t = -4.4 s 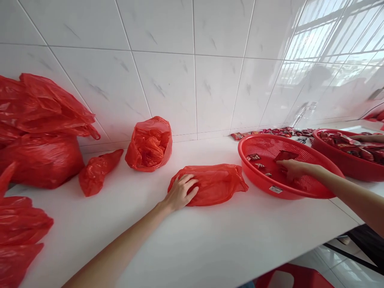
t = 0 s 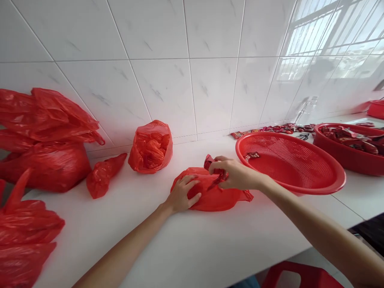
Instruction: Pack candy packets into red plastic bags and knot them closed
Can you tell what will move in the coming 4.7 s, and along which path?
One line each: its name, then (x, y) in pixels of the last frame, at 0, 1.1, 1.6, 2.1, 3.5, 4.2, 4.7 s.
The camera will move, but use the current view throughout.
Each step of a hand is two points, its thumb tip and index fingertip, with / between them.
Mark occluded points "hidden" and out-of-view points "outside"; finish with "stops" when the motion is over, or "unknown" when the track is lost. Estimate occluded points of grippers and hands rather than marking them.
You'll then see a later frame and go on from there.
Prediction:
red plastic bag: (210, 192) (209, 190) (209, 189) (209, 189) (212, 189) (209, 189) (204, 186)
handful of red candy packets: (216, 170) (206, 196) stops
red packet with gold characters: hidden (209, 184) (209, 184) (209, 184) (209, 184) (201, 175) (206, 180)
left hand: (199, 193)/(202, 183) (194, 193)/(200, 183) (195, 191)/(200, 183) (197, 192)/(201, 183) (198, 189)/(202, 187) (193, 178)/(194, 186) (190, 177)/(193, 174)
right hand: (223, 184)/(213, 178) (266, 176)/(264, 173) (250, 166)/(245, 160) (249, 169)/(243, 162) (233, 153)/(231, 154) (204, 179)/(202, 174) (208, 179)/(212, 182)

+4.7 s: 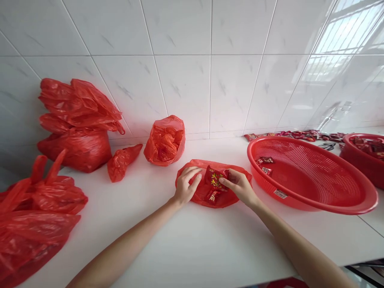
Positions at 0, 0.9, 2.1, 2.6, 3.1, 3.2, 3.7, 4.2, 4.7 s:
red packet with gold characters: (216, 179) (212, 184) (213, 190) (212, 191) (212, 193) (217, 192) (215, 191) (212, 181) (212, 182)
left hand: (200, 174)/(203, 171) (209, 182)/(210, 180) unknown
right hand: (218, 178)/(222, 181) (217, 183)/(213, 180) (222, 177)/(223, 186) (220, 179)/(222, 187) (220, 180)/(222, 188) (220, 179)/(221, 188) (221, 176)/(222, 184) (218, 179)/(217, 185) (216, 182)/(212, 180)

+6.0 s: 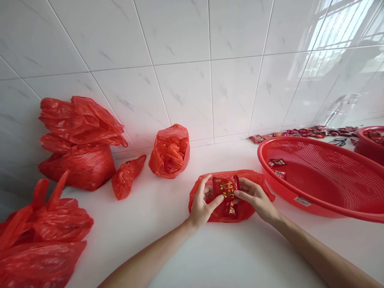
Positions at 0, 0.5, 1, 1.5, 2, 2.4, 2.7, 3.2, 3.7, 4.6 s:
red plastic bag: (229, 196) (229, 196) (229, 196) (229, 196) (229, 196) (229, 196) (229, 196) (226, 187) (222, 189) (224, 196)
red packet with gold characters: (226, 188) (226, 188) (232, 191) (228, 188) (228, 187) (230, 188) (215, 189) stops
left hand: (222, 195)/(212, 176) (224, 198)/(215, 178) (225, 197)/(226, 193) (222, 193)/(224, 187) (223, 194)/(225, 188) (216, 189)/(218, 180) (214, 191)/(216, 175) (224, 204)/(226, 191) (203, 210)/(211, 178) (200, 219)/(207, 191)
right hand: (234, 190)/(229, 184) (235, 189)/(230, 185) (237, 186)/(235, 186) (235, 191)/(231, 190) (234, 191)/(227, 188) (237, 184)/(237, 184) (236, 191)/(232, 180) (236, 192)/(231, 177) (236, 199)/(231, 171) (246, 228)/(229, 195)

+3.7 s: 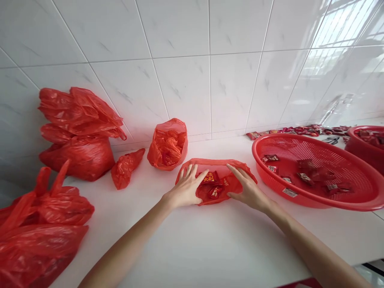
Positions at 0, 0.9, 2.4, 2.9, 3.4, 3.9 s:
red plastic bag: (216, 181) (217, 186) (217, 186) (217, 186) (217, 186) (210, 186)
small red and white candy packet: (272, 169) (272, 169) hidden (277, 169) (272, 161) (201, 181)
left hand: (198, 200)/(207, 171) (195, 207)/(202, 183) (184, 188)/(189, 167) (187, 190)/(191, 170) stops
right hand: (229, 191)/(226, 164) (237, 216)/(223, 186) (265, 159)/(263, 161) (277, 175)/(275, 174) (272, 162)/(282, 165) (225, 182)/(213, 173)

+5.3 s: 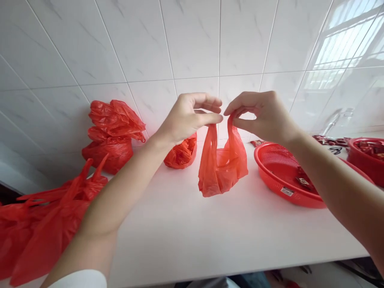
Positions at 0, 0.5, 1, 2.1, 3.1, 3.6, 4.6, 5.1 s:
red plastic bag: (222, 166) (231, 172) (235, 169) (223, 176) (225, 183) (228, 183) (229, 182) (226, 185)
left hand: (221, 119)/(223, 109) (235, 113)/(235, 105) (198, 135)/(202, 124) (211, 156)/(205, 166) (218, 142)/(209, 151) (211, 135)/(204, 149) (224, 134)/(221, 147) (207, 128)/(214, 131)
right hand: (229, 121)/(225, 119) (237, 130)/(236, 104) (260, 133)/(257, 148) (245, 148)/(248, 158) (243, 152)/(242, 159) (248, 147)/(249, 160) (239, 160)/(232, 144) (245, 145)/(247, 155)

